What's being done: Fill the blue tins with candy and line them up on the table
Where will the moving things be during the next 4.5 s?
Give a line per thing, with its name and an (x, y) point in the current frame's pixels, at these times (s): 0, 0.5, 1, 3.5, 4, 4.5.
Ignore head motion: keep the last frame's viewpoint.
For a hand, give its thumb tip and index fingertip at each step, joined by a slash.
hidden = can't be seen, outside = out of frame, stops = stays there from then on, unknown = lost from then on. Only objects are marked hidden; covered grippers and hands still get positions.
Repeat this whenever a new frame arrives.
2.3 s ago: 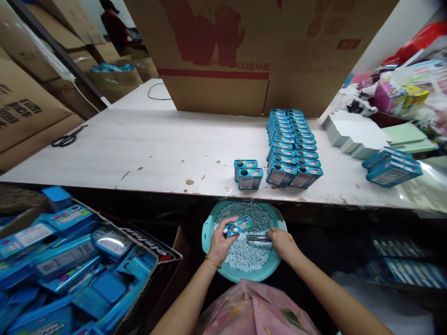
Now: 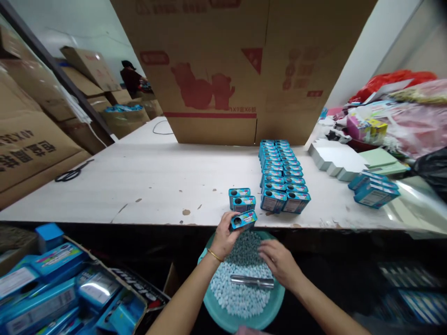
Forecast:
blue candy tin: (243, 221) (239, 200) (240, 178) (245, 174) stops
blue candy tin: (243, 204) (236, 188) (233, 170) (246, 164) stops
blue candy tin: (239, 195) (234, 181) (230, 166) (245, 159) stops
blue candy tin: hidden hidden hidden (147, 285) (154, 288) (189, 268)
left hand: (241, 226)/(239, 214) (180, 241)/(177, 227) (37, 319)/(39, 292) (137, 278)/(139, 272) (143, 285)/(147, 277) (185, 280)/(178, 263)
right hand: (261, 254)/(255, 249) (241, 204)/(230, 183) (228, 180)/(225, 172) unknown

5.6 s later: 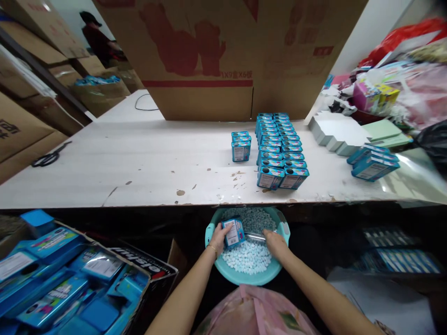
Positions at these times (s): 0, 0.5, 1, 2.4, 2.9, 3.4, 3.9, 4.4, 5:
metal scoop: (256, 237) (254, 239) (250, 233) (248, 241) (249, 237) (241, 235) (246, 244) (250, 243) (254, 233)
blue candy tin: (233, 233) (239, 242) (226, 239) (220, 233) (228, 231) (236, 235) (223, 233) (226, 236) (226, 239)
left hand: (233, 223)/(230, 223) (237, 230)/(233, 231) (229, 240)/(223, 231) (224, 238)/(217, 230) (228, 237)/(224, 227) (231, 242)/(232, 230) (227, 239)/(221, 231) (226, 242)/(222, 231) (226, 246)/(222, 234)
right hand: (270, 237)/(263, 236) (262, 239)/(259, 241) (262, 238)/(256, 241) (251, 245)/(245, 244) (265, 238)/(260, 243) (264, 234)/(260, 238) (251, 247)/(245, 248) (266, 245)/(261, 252) (273, 235)/(264, 236)

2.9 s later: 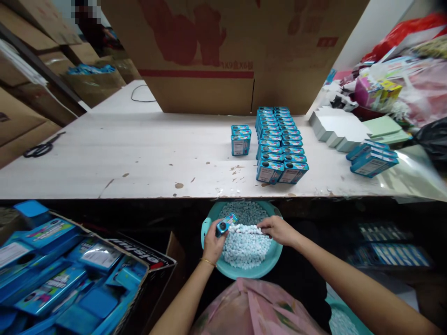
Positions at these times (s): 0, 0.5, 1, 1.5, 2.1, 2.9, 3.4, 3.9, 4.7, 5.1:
metal scoop: (247, 230) (239, 227) (243, 237) (247, 236) (252, 226) (243, 241) (237, 237) (253, 229) (242, 238) (251, 234)
blue candy tin: (226, 224) (233, 228) (221, 227) (223, 229) (224, 232) (216, 230) (231, 236) (223, 234) (230, 235) (227, 236)
left hand: (226, 230)/(222, 221) (229, 235)/(229, 223) (224, 232)/(218, 224) (223, 235)/(219, 225) (223, 238)/(220, 227) (218, 236)/(212, 227) (227, 243)/(226, 230) (222, 240)/(218, 230) (225, 243)/(224, 230) (220, 246)/(223, 230)
right hand: (263, 231)/(258, 235) (261, 227)/(257, 231) (248, 240)/(242, 241) (263, 238)/(258, 244) (271, 228)/(261, 229) (261, 246)/(253, 250) (257, 239)/(252, 242) (269, 232)/(262, 234) (261, 238)/(255, 244) (273, 236)/(262, 238)

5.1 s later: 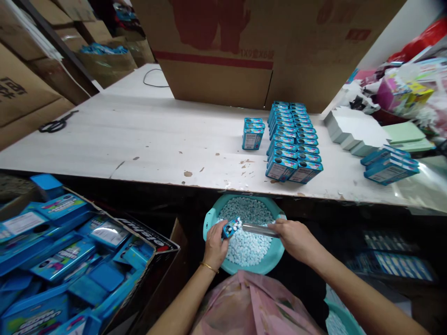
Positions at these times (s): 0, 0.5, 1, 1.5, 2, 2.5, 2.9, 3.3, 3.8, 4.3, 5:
metal scoop: (258, 229) (264, 226) (262, 215) (231, 205) (236, 139) (225, 217) (243, 226) (259, 230) (241, 235) (243, 233) (249, 229)
blue candy tin: (232, 228) (220, 227) (231, 217) (234, 211) (249, 146) stops
blue candy tin: hidden hidden hidden hidden hidden hidden (132, 266) (135, 266) (89, 275) (198, 248) (238, 230)
left hand: (225, 237)/(229, 222) (211, 236)/(223, 222) (235, 223)/(230, 210) (237, 216)/(230, 198) (118, 256)/(105, 246) (134, 251)/(132, 254) (133, 257)/(125, 267) (132, 282)/(139, 252) (95, 287)/(84, 272) (201, 253)/(193, 239) (240, 235)/(241, 224)
right hand: (280, 232)/(269, 233) (280, 230)/(269, 228) (268, 227)/(270, 226) (249, 210)/(239, 193) (248, 148)/(245, 145) (236, 225)/(229, 217) (252, 234)/(250, 231) (268, 231)/(263, 229) (246, 245)/(242, 244) unknown

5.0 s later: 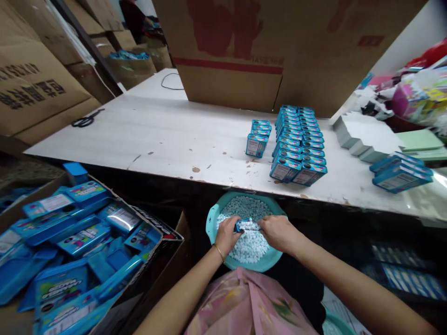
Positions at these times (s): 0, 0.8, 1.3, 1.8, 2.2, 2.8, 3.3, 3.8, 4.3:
metal scoop: (249, 225) (245, 239) (248, 229) (241, 224) (250, 221) (246, 230) (242, 224) (250, 225) (242, 240)
blue candy tin: (240, 226) (221, 227) (221, 216) (236, 224) (220, 219) (219, 215) (238, 223) (227, 219) (221, 216)
left hand: (241, 231)/(242, 221) (219, 228)/(211, 222) (223, 220)/(216, 213) (235, 229)/(234, 217) (223, 224)/(215, 217) (221, 219)/(214, 212) (235, 229)/(236, 217) (228, 224)/(224, 215) (224, 220)/(217, 213)
right hand: (263, 229)/(261, 230) (249, 243)/(243, 239) (260, 238)/(252, 229) (256, 231)/(253, 231) (263, 227)/(255, 222) (257, 241)/(249, 230) (257, 233)/(254, 232) (261, 230)/(254, 225) (252, 247)/(244, 236)

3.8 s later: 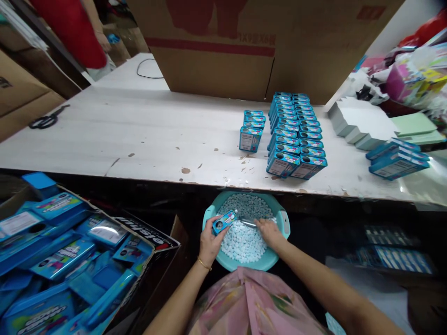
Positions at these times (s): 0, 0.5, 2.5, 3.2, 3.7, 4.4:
metal scoop: (249, 223) (241, 240) (240, 234) (245, 229) (268, 209) (259, 237)
blue candy tin: (224, 222) (218, 219) (214, 228) (236, 227) (227, 216) (249, 148)
left hand: (226, 227)/(221, 217) (221, 224)/(214, 216) (214, 234)/(210, 224) (234, 233)/(233, 220) (228, 222)/(224, 208) (180, 196)/(178, 188)
right hand: (261, 228)/(252, 222) (253, 247)/(244, 236) (240, 237)/(237, 237) (264, 230)/(256, 233) (290, 217)/(276, 211) (271, 243)/(263, 238)

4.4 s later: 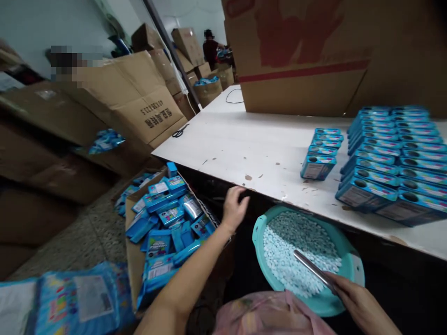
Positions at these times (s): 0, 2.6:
metal scoop: (314, 269) (314, 248)
left hand: (245, 197)/(245, 190) (275, 234)/(274, 223)
right hand: (331, 285)/(319, 274) (345, 268)/(324, 263)

